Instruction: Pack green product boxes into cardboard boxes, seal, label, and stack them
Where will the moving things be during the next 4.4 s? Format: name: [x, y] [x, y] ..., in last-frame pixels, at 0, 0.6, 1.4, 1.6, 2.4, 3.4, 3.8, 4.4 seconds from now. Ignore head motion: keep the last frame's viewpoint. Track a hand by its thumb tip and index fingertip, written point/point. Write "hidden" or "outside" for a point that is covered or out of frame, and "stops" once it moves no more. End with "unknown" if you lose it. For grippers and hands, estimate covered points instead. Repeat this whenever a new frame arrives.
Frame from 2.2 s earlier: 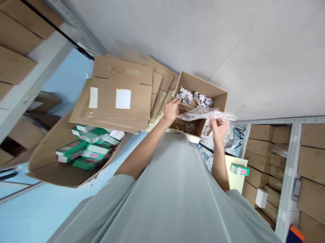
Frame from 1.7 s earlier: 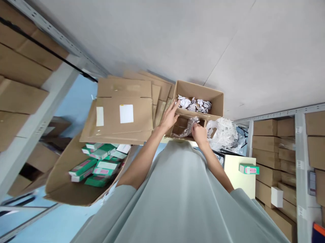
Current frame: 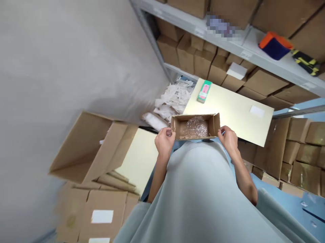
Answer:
small cardboard shipping box: [196, 127] [235, 102] [232, 102] [232, 102] [232, 102] [234, 101] [227, 105] [138, 149]
clear bubble wrap: [196, 127] [237, 102] [233, 98] [233, 98] hidden [229, 108] [223, 113] [148, 152]
green and pink product box: [205, 91] [205, 91] [204, 89] [202, 84] [234, 102] [231, 102] [225, 107] [143, 145]
left hand: [171, 132]/[171, 131] [216, 98]/[216, 98] [206, 99]/[199, 92] [204, 94]/[199, 90] [222, 101]/[231, 93] [215, 98]/[213, 99] [206, 105]/[206, 106] [121, 174]/[124, 173]
right hand: [219, 131]/[218, 131] [253, 113]/[251, 114] [259, 104]/[254, 109] [260, 105]/[255, 110] [248, 108]/[248, 97] [251, 112]/[250, 114] [247, 114]/[245, 117] [162, 137]/[166, 137]

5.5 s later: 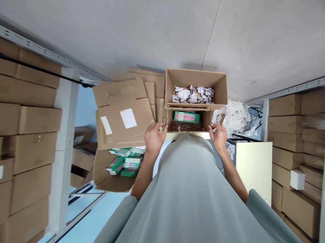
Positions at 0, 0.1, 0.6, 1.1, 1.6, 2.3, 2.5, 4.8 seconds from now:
crumpled white paper wad: hidden hidden hidden [189, 97] [198, 107] [200, 117] stops
crumpled white paper wad: hidden hidden hidden hidden hidden hidden [195, 96] [175, 117]
left hand: [166, 126]/[164, 125] [167, 125]/[161, 115] [171, 112]/[177, 106] [171, 109]/[176, 106] stops
right hand: [210, 126]/[211, 129] [212, 122]/[213, 124] [199, 90]/[198, 90] [183, 97]/[182, 94] [199, 108]/[198, 108] [195, 98]/[193, 94] [194, 99]/[193, 95] [207, 127]/[212, 123]

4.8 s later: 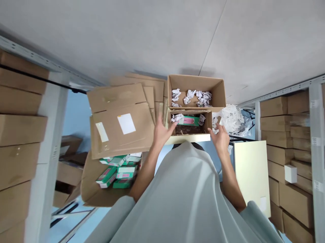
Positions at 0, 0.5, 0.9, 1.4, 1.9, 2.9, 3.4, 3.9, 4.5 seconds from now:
small cardboard shipping box: [190, 124] [190, 128] [234, 155] [268, 192] [263, 188] [255, 185] [253, 183] stops
clear bubble wrap: [189, 130] [188, 132] [227, 157] [264, 191] [265, 194] hidden hidden hidden hidden
green and pink product box: [189, 121] [191, 125] [232, 154] [269, 191] [268, 191] hidden hidden hidden hidden
crumpled white paper wad: [202, 119] [203, 127] [238, 160] [267, 199] hidden hidden hidden hidden hidden
crumpled white paper wad: [178, 119] [182, 123] [233, 150] [273, 186] [271, 186] hidden hidden hidden hidden
right hand: [209, 128]/[213, 124] [214, 139]/[213, 142] [249, 174]/[245, 175] [277, 216]/[268, 215] [271, 202]/[271, 199] [268, 202]/[264, 198] [266, 204]/[263, 200] [266, 204]/[263, 199] [297, 213]/[298, 210]

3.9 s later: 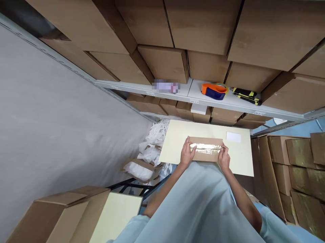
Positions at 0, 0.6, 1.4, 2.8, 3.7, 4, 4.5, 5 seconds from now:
orange and blue tape dispenser: [214, 91] [214, 91] [206, 105] [203, 148] [213, 158] [206, 149] [204, 147] [199, 147]
left hand: [195, 146]/[193, 145] [195, 142]/[197, 139] [194, 133]/[196, 131] [181, 160]/[183, 155] [165, 158]/[166, 159] [172, 150]/[173, 150] [179, 145]/[179, 146] [189, 145]/[187, 145]
right hand: [222, 149]/[221, 147] [222, 132]/[222, 126] [205, 112]/[209, 107] [203, 157]/[203, 154] [216, 167]/[220, 160] [208, 158]/[214, 154] [205, 154]/[211, 151] [197, 152]/[206, 152]

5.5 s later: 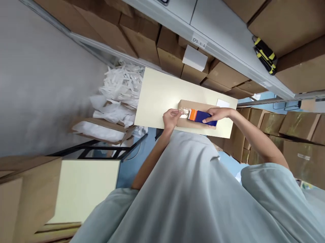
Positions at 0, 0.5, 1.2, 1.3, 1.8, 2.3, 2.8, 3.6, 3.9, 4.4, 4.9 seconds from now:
small cardboard shipping box: [196, 115] [196, 115] [187, 114] [185, 114] [185, 114] [185, 114] [185, 114] [187, 114] [191, 112] stops
orange and blue tape dispenser: [202, 117] [229, 125] [238, 123] [238, 124] [227, 125] [223, 120] [256, 29] [251, 38] stops
left hand: [184, 110]/[179, 111] [200, 115]/[194, 116] [174, 109]/[169, 110] [173, 109]/[168, 109] [172, 108]/[167, 108] [173, 107]/[168, 103] [236, 69]/[246, 50] [173, 110]/[167, 106] [189, 111]/[177, 112] [181, 110]/[178, 114] [175, 114]/[175, 108]
right hand: [203, 125]/[210, 124] [225, 132]/[227, 130] [238, 129]/[237, 128] [238, 129]/[237, 129] [219, 129]/[223, 130] [218, 121]/[219, 120] [247, 51]/[247, 40] [208, 122]/[209, 114] [204, 113]/[210, 107] [211, 111]/[211, 106] [214, 115]/[209, 114]

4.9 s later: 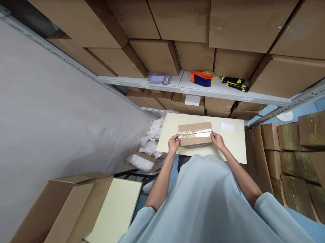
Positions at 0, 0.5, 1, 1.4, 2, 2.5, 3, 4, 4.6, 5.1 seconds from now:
orange and blue tape dispenser: [202, 78] [202, 78] [196, 78] [197, 79] [206, 123] [208, 132] [217, 137] [224, 154] [220, 152] [220, 148]
left hand: [179, 138]/[180, 134] [176, 141]/[177, 140] [172, 105]/[171, 95] [187, 105]/[187, 95] [201, 134]/[202, 131] [199, 128]/[198, 117] [209, 136]/[207, 137] [192, 152]/[191, 153] [192, 146]/[192, 146] [193, 142]/[193, 141]
right hand: [211, 134]/[208, 135] [207, 144]/[205, 147] [200, 87]/[202, 78] [203, 87]/[202, 80] [203, 132]/[200, 126] [206, 142]/[204, 136] [217, 144]/[213, 142] [225, 161]/[227, 159] [219, 157]/[222, 154] [220, 153]/[222, 151]

